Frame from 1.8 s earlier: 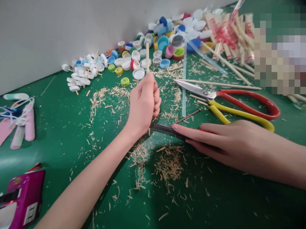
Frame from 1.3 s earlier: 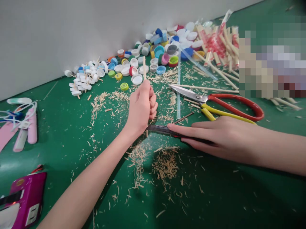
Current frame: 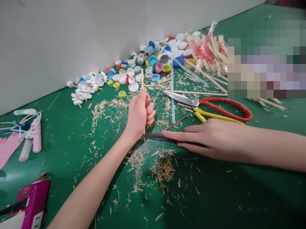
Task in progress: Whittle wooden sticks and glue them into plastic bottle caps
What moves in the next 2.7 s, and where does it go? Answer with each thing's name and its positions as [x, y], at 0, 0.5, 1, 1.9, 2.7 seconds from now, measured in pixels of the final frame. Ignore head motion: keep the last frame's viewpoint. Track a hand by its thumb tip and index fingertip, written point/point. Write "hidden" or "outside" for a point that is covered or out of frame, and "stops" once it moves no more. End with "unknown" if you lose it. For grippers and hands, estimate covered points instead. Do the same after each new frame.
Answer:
wooden chopstick: [142, 88] [140, 88] [141, 88] [140, 88] [136, 89]
left hand: [148, 82]/[144, 105] [146, 82]/[142, 107] [150, 85]/[144, 107] [146, 84]/[143, 107] [139, 85]/[143, 107]

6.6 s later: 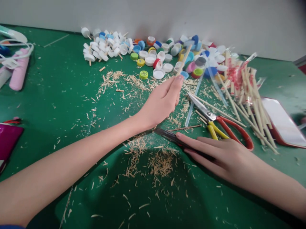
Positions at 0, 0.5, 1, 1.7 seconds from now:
wooden chopstick: [179, 74] [179, 74] [185, 75] [185, 78]
left hand: [185, 74]/[183, 96] [185, 76]/[182, 97] [194, 78]/[182, 100] [194, 82]/[182, 100]

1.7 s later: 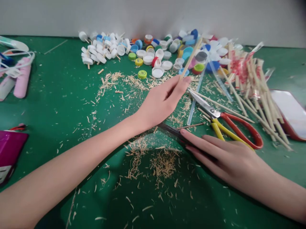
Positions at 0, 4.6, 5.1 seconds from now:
wooden chopstick: [183, 76] [186, 82] [182, 79]

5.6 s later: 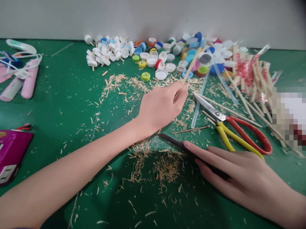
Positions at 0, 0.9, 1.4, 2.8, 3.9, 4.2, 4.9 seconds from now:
red and black utility knife: [192, 153] [192, 151] [193, 151] [184, 140] [186, 138] [185, 140] [188, 136]
left hand: [189, 85]/[181, 100] [186, 85]/[179, 101] [184, 85]/[176, 102] [199, 85]/[178, 104] [192, 84]/[176, 103] [192, 84]/[174, 102] [194, 85]/[173, 102]
right hand: [202, 161]/[184, 141] [205, 155]/[191, 141] [207, 154]/[192, 142] [198, 152]/[186, 141] [199, 151]/[188, 136] [194, 149]/[184, 133] [204, 149]/[189, 139]

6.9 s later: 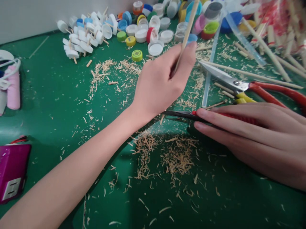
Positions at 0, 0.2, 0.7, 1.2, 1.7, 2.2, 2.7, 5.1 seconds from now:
wooden chopstick: [181, 52] [182, 51] [183, 49] [184, 49] stops
red and black utility knife: [197, 117] [198, 118] [198, 121] [198, 122] [198, 123] [197, 123] [196, 124] [199, 127]
left hand: [224, 45]/[178, 79] [226, 43]/[175, 78] [220, 38]/[177, 79] [209, 37]/[174, 77] [212, 36]/[176, 78] [205, 39]/[176, 78] [202, 41]/[176, 78] [201, 41]/[177, 77]
right hand: [222, 131]/[201, 124] [227, 128]/[197, 120] [223, 129]/[201, 114] [221, 129]/[198, 119] [229, 131]/[195, 125] [229, 130]/[196, 117] [224, 133]/[194, 119] [218, 134]/[203, 121]

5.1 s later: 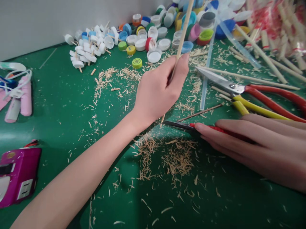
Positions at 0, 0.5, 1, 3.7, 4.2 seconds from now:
left hand: [192, 54]/[173, 84] [193, 56]/[172, 84] [200, 56]/[175, 84] [205, 52]/[176, 84] [197, 52]/[173, 86]

